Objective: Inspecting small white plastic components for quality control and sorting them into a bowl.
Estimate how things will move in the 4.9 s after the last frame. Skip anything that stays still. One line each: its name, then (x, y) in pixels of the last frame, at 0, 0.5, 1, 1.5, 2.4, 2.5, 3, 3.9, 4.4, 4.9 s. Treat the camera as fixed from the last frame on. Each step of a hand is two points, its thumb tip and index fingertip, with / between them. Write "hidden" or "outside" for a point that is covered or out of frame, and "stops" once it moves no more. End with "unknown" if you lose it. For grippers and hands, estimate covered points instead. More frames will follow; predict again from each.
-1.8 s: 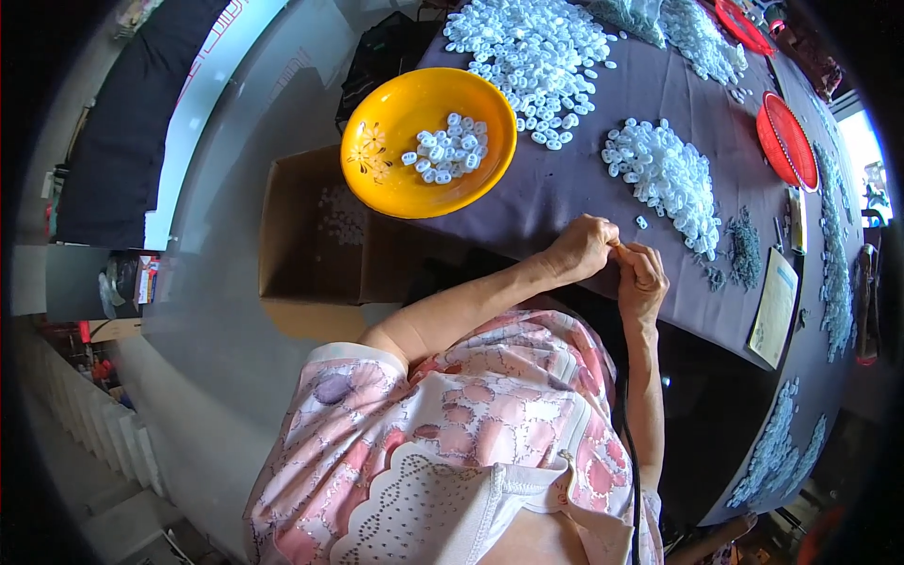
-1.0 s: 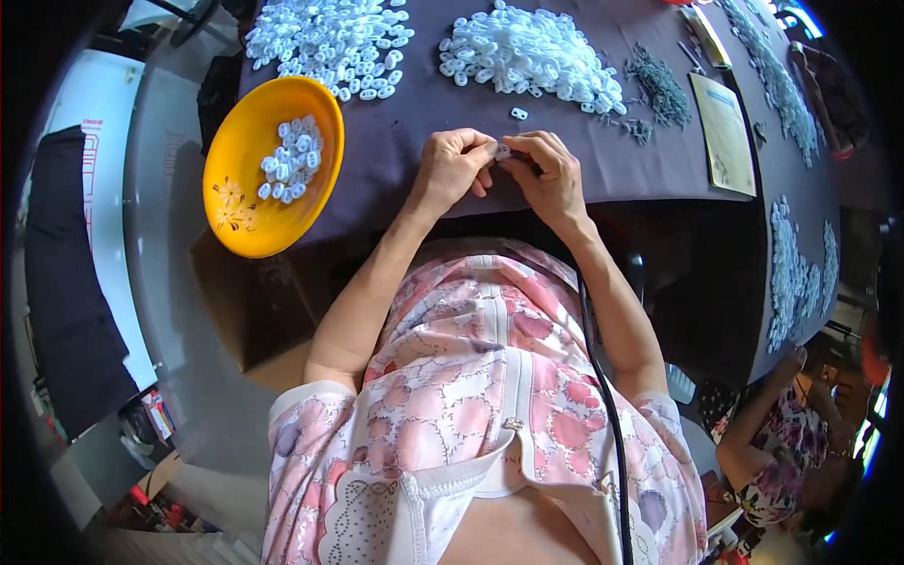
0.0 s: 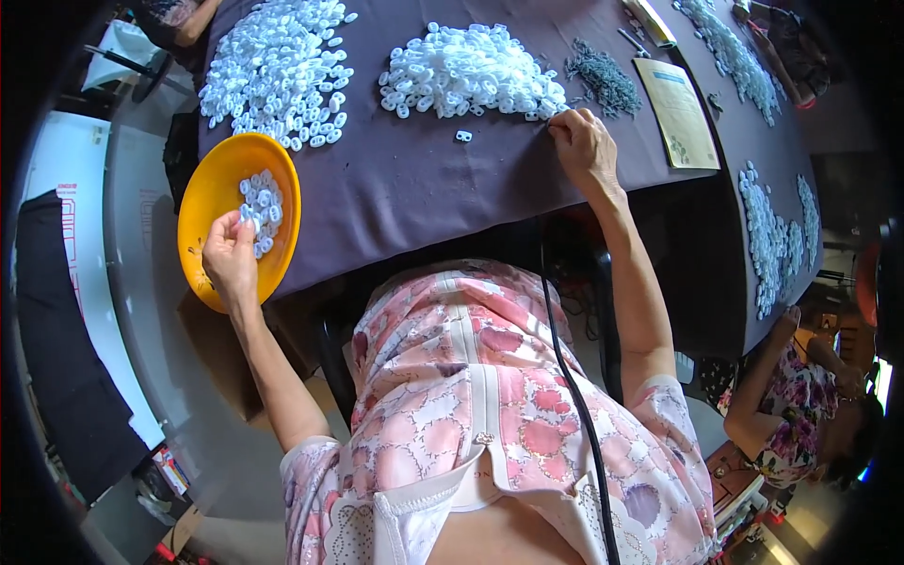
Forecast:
small white plastic insert with holes: (463, 136) (463, 136) (448, 155) (450, 165) (450, 167) (445, 165) (440, 163) (437, 161) (444, 158) (445, 158)
left hand: (246, 220)/(239, 212) (457, 137)/(459, 127) (453, 153)/(450, 157) (447, 160)/(453, 158) (452, 168)/(455, 164) (448, 166)/(450, 160) (443, 164)/(444, 159) stops
right hand: (555, 126)/(556, 125) (545, 141)/(544, 136) (479, 162)/(471, 154) (464, 171)/(459, 160) (461, 173)/(465, 160) (459, 166)/(462, 155) (454, 121)/(444, 108) (475, 137)/(473, 124) (479, 141)/(476, 131) (478, 145)/(473, 133)

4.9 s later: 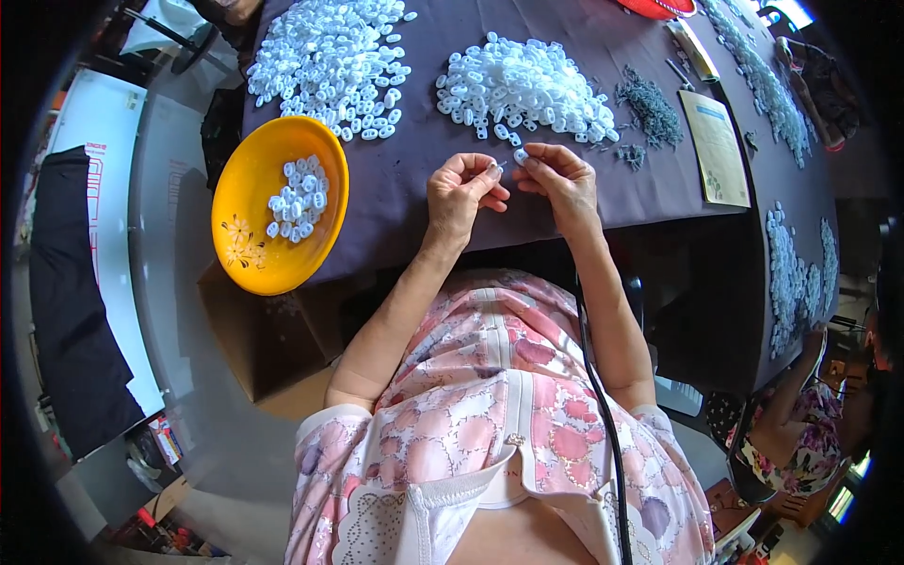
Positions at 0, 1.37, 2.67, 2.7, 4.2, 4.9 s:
white oval plastic shell: (520, 155) (508, 159) (505, 162) (504, 162) (508, 163) (507, 182)
right hand: (529, 159)/(525, 147) (517, 164)/(514, 152) (512, 168)/(509, 156) (513, 168)/(509, 157) (509, 174)/(508, 158) (514, 187)/(506, 173)

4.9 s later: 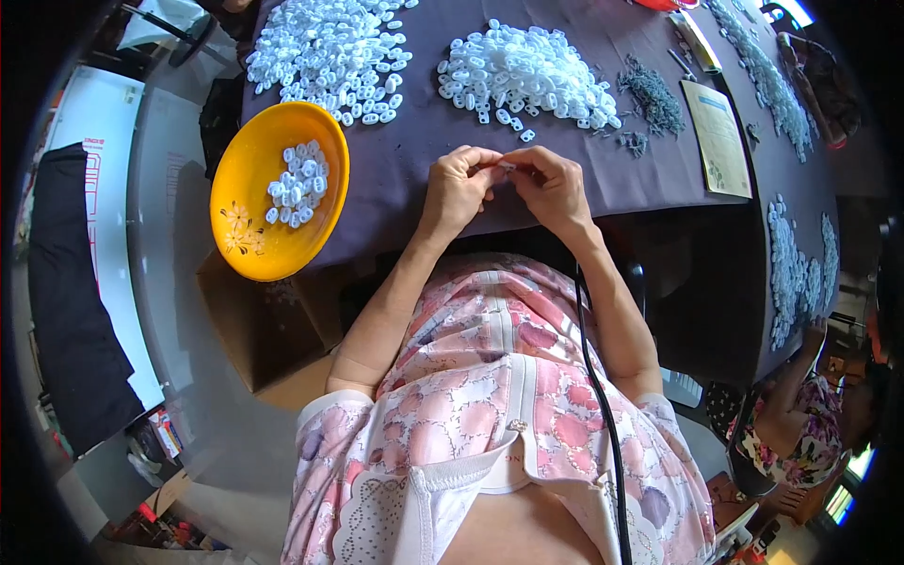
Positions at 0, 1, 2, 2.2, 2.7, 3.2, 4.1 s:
white oval plastic shell: (508, 167) hidden hidden (501, 169) (495, 170) (288, 174) hidden
left hand: (500, 167)/(503, 161) (489, 175)/(498, 171) (496, 173)/(494, 176) (492, 163)/(489, 168) (484, 166)/(482, 169) (286, 175)/(283, 173) (524, 142)/(525, 137)
right hand: (515, 172)/(508, 157) (515, 176)/(509, 171) (515, 178)/(508, 170) (511, 177)/(510, 161) (518, 176)/(517, 164) (608, 132)/(609, 133) (567, 150)/(564, 144)

